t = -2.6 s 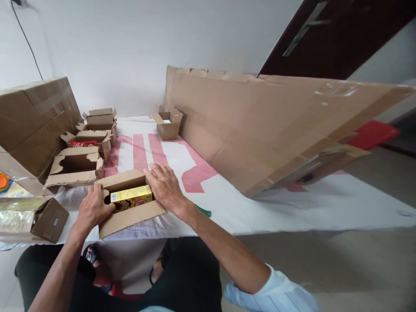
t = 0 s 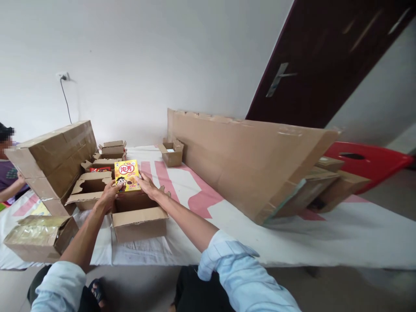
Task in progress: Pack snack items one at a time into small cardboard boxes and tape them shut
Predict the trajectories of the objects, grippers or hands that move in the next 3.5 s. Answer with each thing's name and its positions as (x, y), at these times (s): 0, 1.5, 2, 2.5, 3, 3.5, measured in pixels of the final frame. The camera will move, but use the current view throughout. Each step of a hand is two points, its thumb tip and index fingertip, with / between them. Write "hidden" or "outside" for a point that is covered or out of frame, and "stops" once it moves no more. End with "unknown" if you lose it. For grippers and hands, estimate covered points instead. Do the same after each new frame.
small brown cardboard box: (138, 217) (143, 231) (150, 231) (149, 225) stops
yellow snack box: (127, 175) (94, 192) (97, 207) (91, 213) (97, 200) (104, 191)
left hand: (126, 183)/(122, 181) (86, 200)/(82, 191) (93, 217)/(93, 210) (99, 217)/(88, 210) (107, 207)/(83, 199) (114, 194)/(90, 189)
right hand: (132, 175)/(132, 169) (153, 210)/(144, 209) (156, 214)/(147, 209) (160, 211)/(152, 202) (162, 209)/(155, 203) (162, 207)/(157, 204)

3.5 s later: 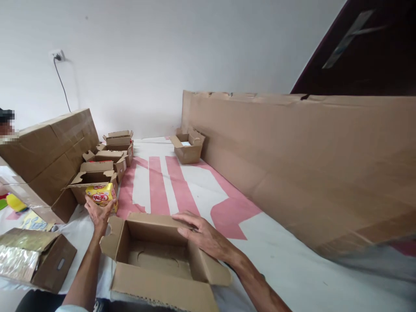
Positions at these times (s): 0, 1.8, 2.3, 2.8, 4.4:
small brown cardboard box: (161, 258) (114, 206) (90, 201) (92, 206) (94, 201)
yellow snack box: (101, 196) (91, 185) hidden hidden hidden
left hand: (114, 199)/(85, 193) (96, 229)/(93, 225) (104, 221)/(99, 217) (105, 229)/(102, 221) (4, 245)/outside
right hand: (177, 228)/(168, 220) (129, 193)/(123, 183) (106, 187)/(102, 176) (127, 196)/(122, 184) (124, 246)/(125, 253)

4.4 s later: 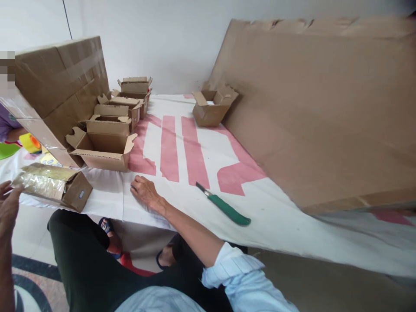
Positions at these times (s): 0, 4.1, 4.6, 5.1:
small cardboard box with shiny tape: (53, 186) hidden (141, 196) (158, 195)

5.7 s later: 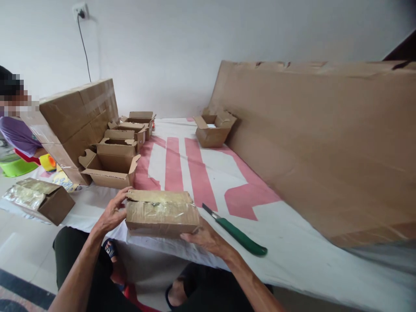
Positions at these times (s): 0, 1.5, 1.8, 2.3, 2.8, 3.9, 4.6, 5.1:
green-handled knife: (235, 231) (164, 194) (159, 191) (152, 192) (228, 177) (238, 223) stops
left hand: (134, 209)/(137, 198) (132, 214)/(137, 200) (132, 214)/(137, 199) (131, 212)/(135, 198) (129, 209)/(134, 196) (135, 222)/(135, 187) (129, 199)/(133, 189) (137, 211)/(129, 185)

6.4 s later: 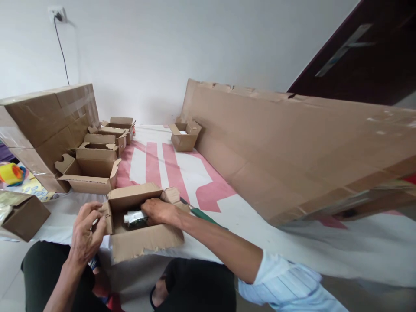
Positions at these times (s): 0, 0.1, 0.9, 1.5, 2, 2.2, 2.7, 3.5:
green and white drink carton: (136, 219) (137, 214) (136, 193) (135, 172) (136, 170) (137, 168) (137, 168) (139, 160)
left hand: (104, 215)/(106, 224) (105, 219)/(107, 224) (141, 206)/(135, 176) (134, 197)/(139, 168) (131, 192)/(140, 170) (132, 190)/(139, 168) (132, 188)/(136, 166) (141, 183)/(137, 153)

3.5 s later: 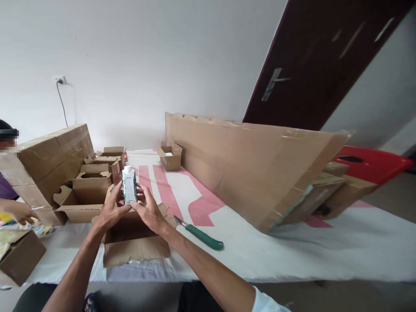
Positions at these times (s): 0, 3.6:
small cardboard box with shiny tape: (135, 237) (142, 244)
green and white drink carton: (129, 185) (99, 201)
left hand: (132, 205)/(128, 179) (104, 198)/(104, 201)
right hand: (130, 203)/(133, 185) (171, 236)/(169, 237)

